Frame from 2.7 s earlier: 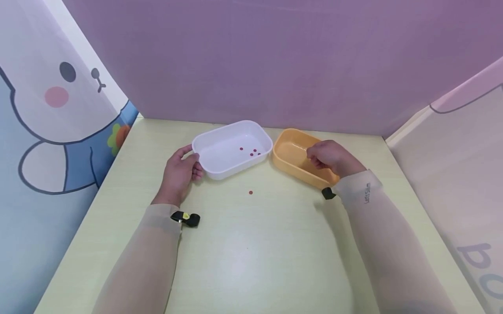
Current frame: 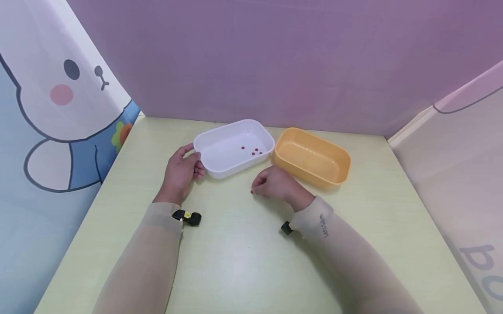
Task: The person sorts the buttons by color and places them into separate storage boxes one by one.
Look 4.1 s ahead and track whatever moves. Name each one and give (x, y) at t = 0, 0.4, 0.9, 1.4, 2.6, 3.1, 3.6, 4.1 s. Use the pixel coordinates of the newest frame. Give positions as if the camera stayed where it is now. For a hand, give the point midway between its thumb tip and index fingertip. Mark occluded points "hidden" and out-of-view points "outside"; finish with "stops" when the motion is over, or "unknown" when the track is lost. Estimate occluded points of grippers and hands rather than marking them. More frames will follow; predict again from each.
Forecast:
small red button: (252, 191) (253, 191) (253, 192) (254, 193) (257, 190) (259, 181) (262, 165) (263, 150)
right hand: (251, 191) (250, 192) (251, 193) (252, 192) (256, 186) (260, 177) (266, 162) (263, 147)

